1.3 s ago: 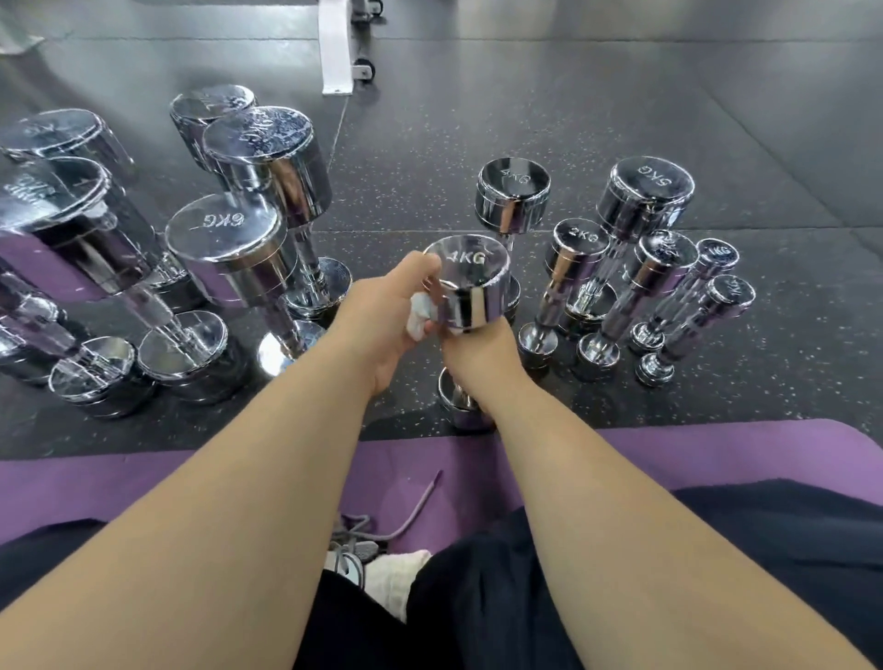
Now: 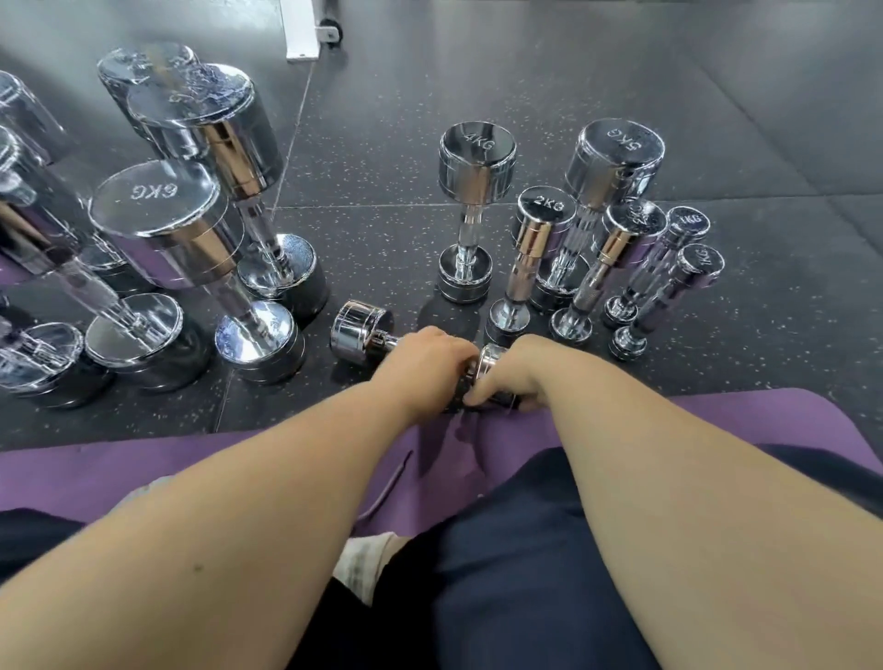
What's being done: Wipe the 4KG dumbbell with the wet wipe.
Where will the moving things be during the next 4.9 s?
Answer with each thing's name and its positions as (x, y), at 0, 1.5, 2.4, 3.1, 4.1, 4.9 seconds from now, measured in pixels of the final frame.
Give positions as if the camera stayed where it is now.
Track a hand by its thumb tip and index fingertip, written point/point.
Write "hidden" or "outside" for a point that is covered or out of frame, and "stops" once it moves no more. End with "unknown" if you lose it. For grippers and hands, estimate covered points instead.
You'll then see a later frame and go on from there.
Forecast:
4KG chrome dumbbell: (422, 358) (428, 350) (429, 348) (423, 321) (416, 300) (424, 312)
white wet wipe: hidden (420, 344) (430, 330) (475, 286) (377, 212) (449, 221)
left hand: (461, 367)/(472, 363) (441, 377)/(449, 362) (440, 347)/(445, 339) (462, 298)/(486, 306) (363, 225)/(395, 253) (432, 221)/(449, 177)
right hand: (465, 406)/(495, 387) (464, 377)/(486, 374) (461, 380)/(481, 377) (489, 289)/(473, 317) (457, 226)/(448, 252) (465, 224)/(443, 240)

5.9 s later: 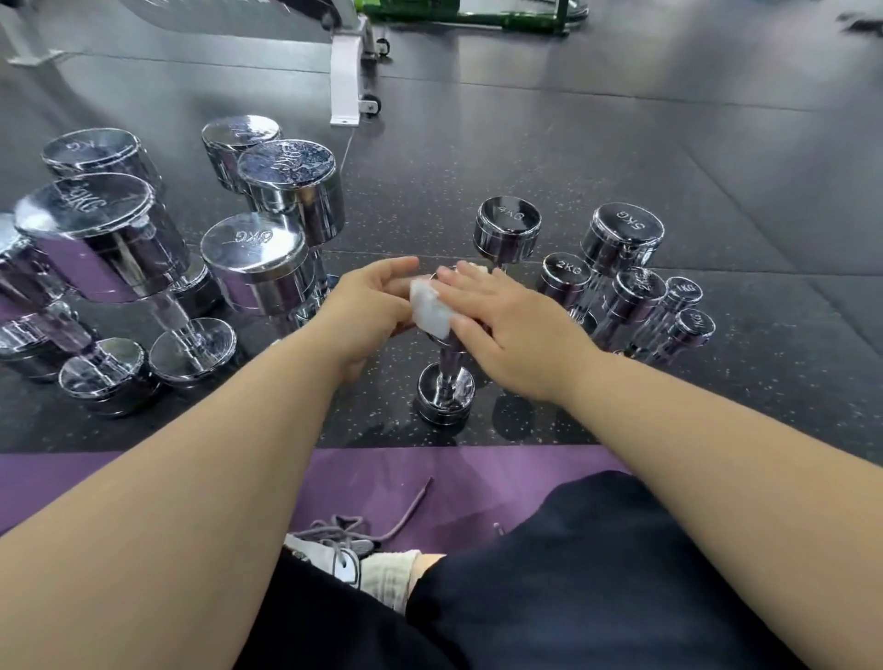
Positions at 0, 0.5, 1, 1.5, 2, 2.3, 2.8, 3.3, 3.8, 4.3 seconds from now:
white wet wipe: (430, 305) (454, 284) (489, 285) (479, 332) (483, 332) (471, 330) (452, 314) (449, 331) (442, 327) (445, 287)
left hand: (405, 323)/(414, 268) (400, 318)/(419, 277) (406, 320)/(425, 277) (405, 321)/(436, 281) (421, 333)/(438, 293) (448, 344)/(454, 351) (418, 329)/(424, 319) (427, 337)/(430, 326) (449, 343)/(446, 315) (433, 295)/(457, 283)
right hand: (454, 312)/(427, 275) (475, 283)/(462, 268) (495, 288)/(463, 319) (481, 351)/(465, 360) (451, 353)/(474, 353) (451, 347)/(461, 342) (466, 322)/(481, 324) (442, 345)/(471, 349) (495, 317)/(488, 313) (497, 288)/(471, 287)

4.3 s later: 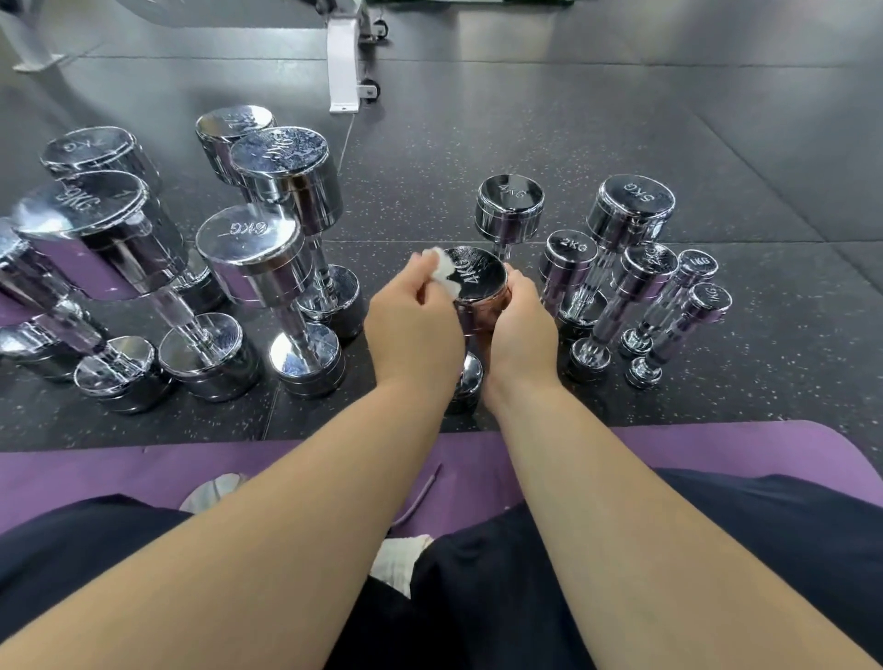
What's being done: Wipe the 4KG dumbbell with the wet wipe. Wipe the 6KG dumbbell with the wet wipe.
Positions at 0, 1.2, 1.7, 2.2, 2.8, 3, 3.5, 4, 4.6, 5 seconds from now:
4KG chrome dumbbell: (468, 326) (458, 323) (458, 328) (458, 324) (461, 330) (458, 331) (462, 294) (476, 282) (480, 268) (480, 268)
white wet wipe: (444, 271) (460, 241) (471, 241) (476, 245) (477, 334) (497, 320) (496, 286) (476, 292) (310, 266) (312, 290)
left hand: (431, 279)/(457, 266) (456, 222)/(467, 241) (441, 252)/(467, 257) (425, 226)/(469, 251) (438, 266)/(452, 293) (441, 267)/(451, 302) (444, 236)/(463, 265) (446, 229)/(465, 277) (212, 259)/(252, 283) (231, 224)/(271, 251)
right hand: (498, 270)/(471, 270) (478, 240)/(462, 240) (509, 239)/(478, 259) (531, 222)/(463, 255) (486, 331)/(478, 329) (500, 302)/(486, 303) (489, 253)/(479, 259) (481, 264)/(471, 285) (288, 216)/(296, 235) (265, 220)/(271, 254)

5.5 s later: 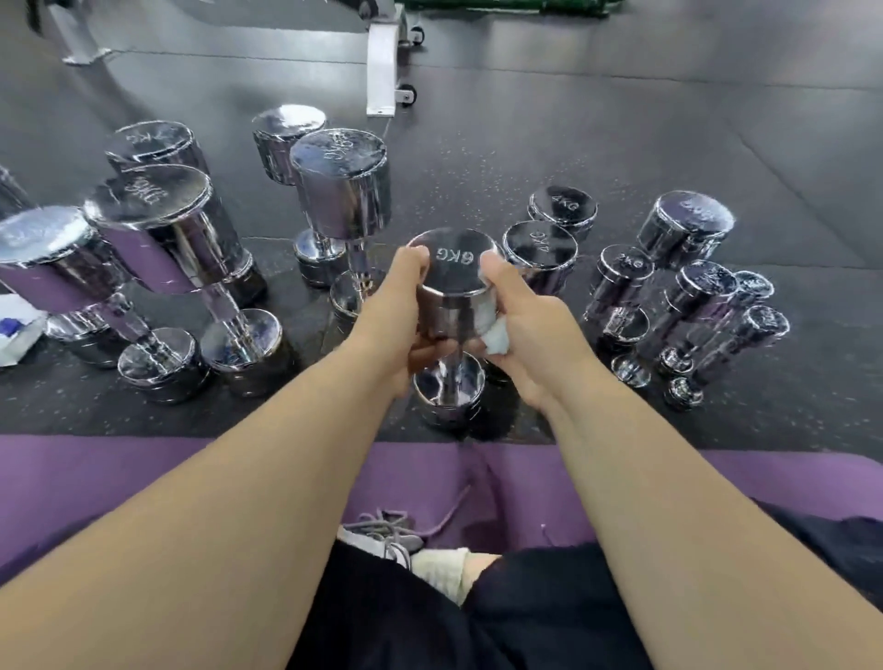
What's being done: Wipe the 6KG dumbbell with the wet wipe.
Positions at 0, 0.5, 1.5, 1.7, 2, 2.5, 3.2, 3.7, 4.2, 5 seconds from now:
white wet wipe: (495, 334) (508, 317) (441, 233) (437, 263) (437, 282) (479, 261) (450, 268) (442, 273) (469, 262) hidden
left hand: (429, 254)/(458, 286) (441, 244)/(472, 307) (400, 232)/(437, 266) (391, 236)/(428, 269) (386, 237)/(426, 274) (391, 244)/(427, 274) (387, 239)/(428, 270) (394, 245)/(430, 269) (428, 252)/(438, 229) (417, 262)/(431, 304)
right hand: (472, 258)/(450, 290) (483, 261)/(489, 300) (469, 249)/(455, 244) (457, 257)/(459, 272) (447, 282)/(416, 277) (486, 254)/(471, 221) (456, 286)/(441, 238) (431, 291)/(412, 249) (486, 254)/(470, 206) (512, 269)/(486, 294)

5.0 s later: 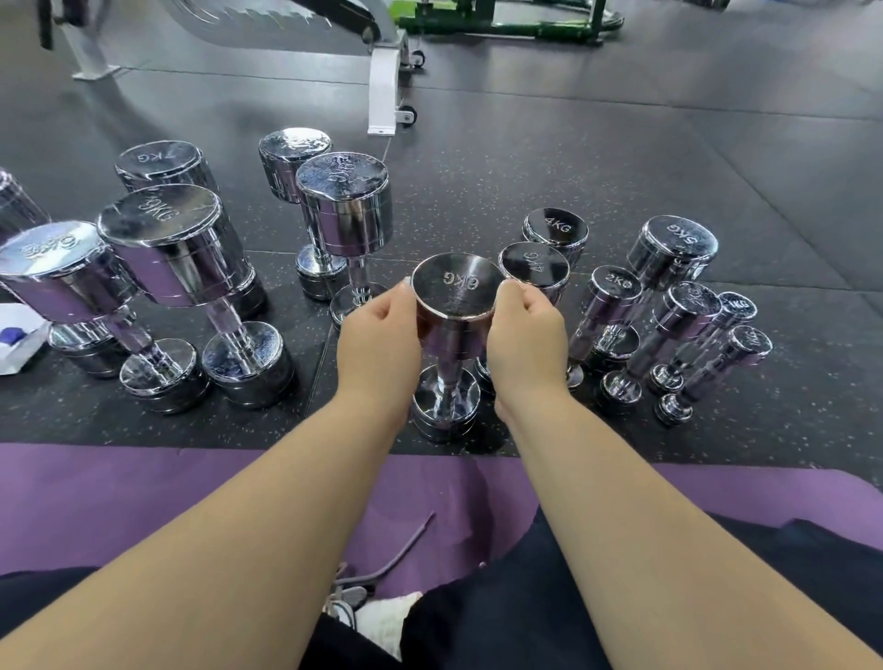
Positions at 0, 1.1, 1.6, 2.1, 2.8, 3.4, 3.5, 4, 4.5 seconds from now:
white wet wipe: hidden hidden hidden hidden (407, 327) (421, 326) (443, 330) (462, 350) (496, 327)
left hand: (416, 281)/(428, 321) (418, 281)/(435, 332) (428, 282)/(412, 336) (432, 272)/(413, 325) (417, 307)/(420, 326) (428, 332)/(427, 336) (448, 336)/(439, 337) (467, 355)/(453, 362) (419, 319)/(430, 315)
right hand: (505, 289)/(481, 313) (512, 285)/(494, 314) (512, 278)/(490, 308) (513, 276)/(489, 308) (462, 364)/(443, 360) (458, 368)/(435, 346) (458, 367)/(435, 342) (457, 354)/(461, 343) (498, 330)/(503, 327)

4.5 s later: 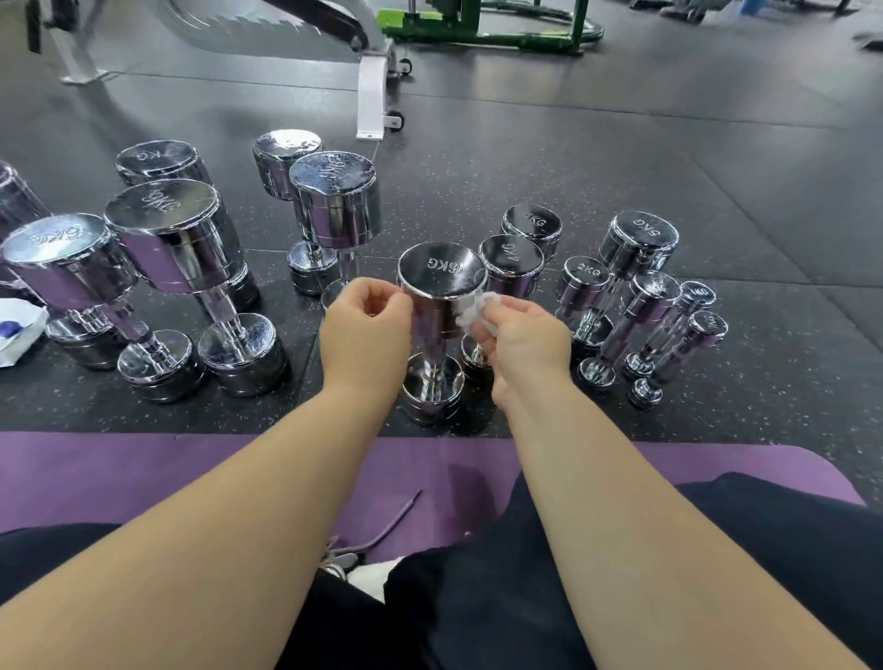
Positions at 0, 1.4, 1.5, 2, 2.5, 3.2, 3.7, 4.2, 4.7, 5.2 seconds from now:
6KG chrome dumbbell: (437, 329) (411, 326) stops
white wet wipe: (476, 309) (438, 264) (429, 255) (461, 305) (435, 254) (400, 264) (413, 247) (398, 250) (359, 286) (357, 283)
left hand: (405, 299)/(414, 295) (379, 233)/(408, 269) (377, 231)/(404, 272) (377, 242)/(406, 291) (375, 245)/(422, 288) (339, 224)/(393, 264) (372, 240)/(409, 257) (362, 251)/(377, 278) (371, 282)/(387, 284) (358, 278)/(389, 297)
right hand: (478, 312)/(483, 310) (441, 254)/(423, 246) (437, 254)/(424, 263) (438, 267)/(439, 292) (444, 261)/(418, 263) (391, 175)/(380, 248) (412, 254)/(411, 256) (453, 205)/(441, 245) (457, 250)/(416, 271) (451, 261)/(421, 280)

